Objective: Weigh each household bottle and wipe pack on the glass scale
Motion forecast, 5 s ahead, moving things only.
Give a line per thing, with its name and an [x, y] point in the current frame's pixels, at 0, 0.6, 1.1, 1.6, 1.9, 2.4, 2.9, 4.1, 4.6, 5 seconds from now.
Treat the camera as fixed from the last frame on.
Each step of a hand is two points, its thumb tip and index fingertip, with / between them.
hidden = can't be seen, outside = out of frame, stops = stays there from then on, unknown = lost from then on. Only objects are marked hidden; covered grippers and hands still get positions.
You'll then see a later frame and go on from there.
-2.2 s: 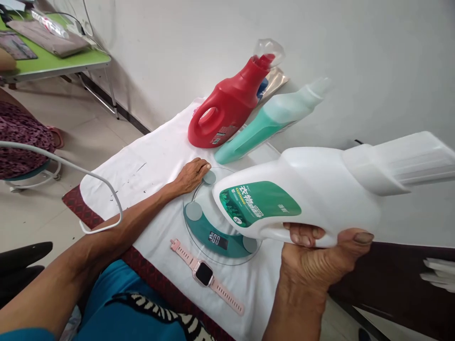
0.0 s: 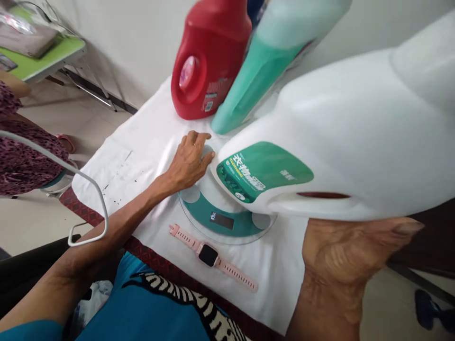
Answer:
white jug with green label: [338, 142] [278, 71] outside [187, 67] [178, 70] [183, 73] stops
dark olive pump bottle: [365, 91] [365, 91] [365, 91] [365, 91] [365, 91] [365, 91] [369, 99] [268, 158] [276, 156] [276, 156]
left hand: [212, 154]/[211, 140] [203, 196]/[188, 165] [211, 202]/[195, 169] [210, 202]/[194, 172] [202, 196]/[191, 170] [204, 194]/[194, 166] [207, 197]/[194, 164] [195, 184]/[187, 164] [194, 183]/[189, 164] [191, 180]/[187, 162]

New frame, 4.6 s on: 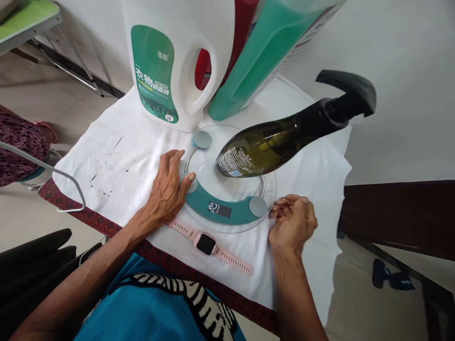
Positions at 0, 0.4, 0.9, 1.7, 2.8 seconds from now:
dark olive pump bottle: [277, 142] [277, 142] [277, 142] [238, 124] [131, 111]
left hand: [192, 173]/[186, 153] [189, 169]/[183, 150] [189, 172]/[185, 151] [215, 220]/[194, 220] [186, 181]/[187, 179]
right hand: [306, 195]/[289, 199] [298, 194]/[283, 198] [300, 193]/[290, 197] [213, 74]/[209, 78] [193, 87]/[216, 59]

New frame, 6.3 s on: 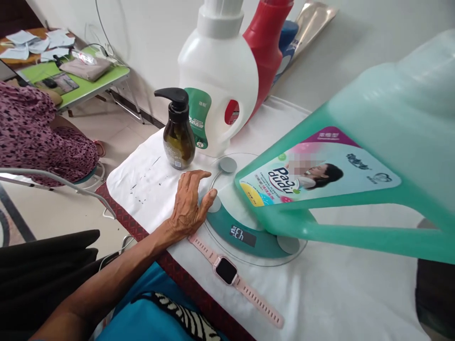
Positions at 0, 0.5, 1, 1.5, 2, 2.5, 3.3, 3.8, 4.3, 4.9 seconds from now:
translucent jug of green liquid: [363, 170] [363, 170] [404, 168] outside outside outside outside stops
red OMO detergent jug: [264, 47] [264, 47] [264, 47] [264, 47] [264, 47] [264, 47] [264, 47] [257, 62] [262, 66] [293, 86]

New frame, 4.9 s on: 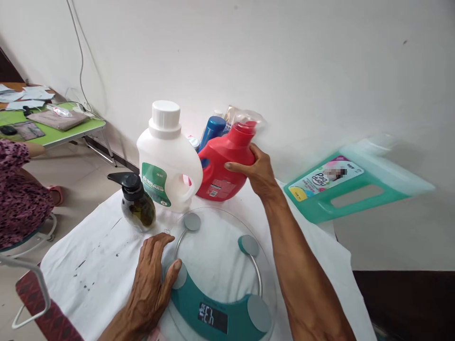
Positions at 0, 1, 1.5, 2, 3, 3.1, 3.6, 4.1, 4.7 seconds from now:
red OMO detergent jug: [226, 166] [278, 185] [306, 196] [323, 231] [300, 250] [298, 247] [298, 247] [298, 247] [280, 258]
left hand: [174, 258]/[175, 241] [173, 260]/[173, 241] [180, 264]/[179, 245] [181, 264]/[178, 245] [180, 260]/[176, 241] [180, 259]/[176, 240] stops

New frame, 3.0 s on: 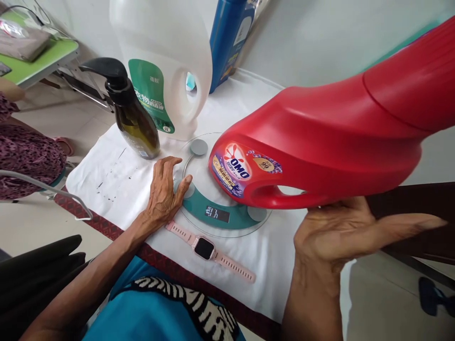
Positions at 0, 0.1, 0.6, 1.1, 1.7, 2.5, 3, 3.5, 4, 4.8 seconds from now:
white jug with green label: [165, 57] [165, 57] [165, 57] [165, 57] [165, 57] [165, 57] [165, 57] [165, 57] [157, 51] [317, 63]
red OMO detergent jug: [327, 142] [324, 140] [324, 140] [324, 140] [302, 148] outside [404, 94] [394, 78] stops
right hand: [444, 217]/[321, 207] [411, 222]/[306, 213] [355, 214]/[292, 224] [340, 210]/[288, 221] [394, 187]/[310, 194] outside/[447, 128] outside/[404, 121] [247, 82]/[262, 77] [170, 36]/[190, 77] unknown

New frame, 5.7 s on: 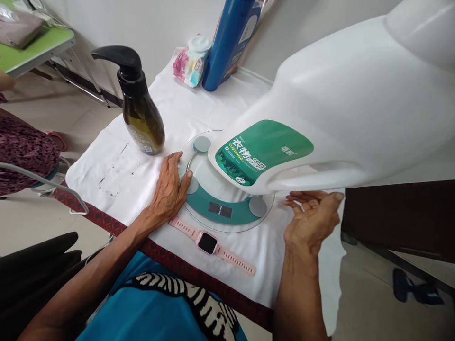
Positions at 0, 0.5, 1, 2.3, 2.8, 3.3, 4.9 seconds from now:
white jug with green label: [334, 118] [334, 118] [334, 118] [454, 127] [441, 131] [429, 134] [429, 134]
blue shampoo bottle: [229, 40] [229, 40] [229, 40] [229, 40] [229, 40] [229, 40] [272, 140]
right hand: [346, 189]/[305, 191] [314, 191]/[288, 196] [315, 189]/[293, 194] outside unknown

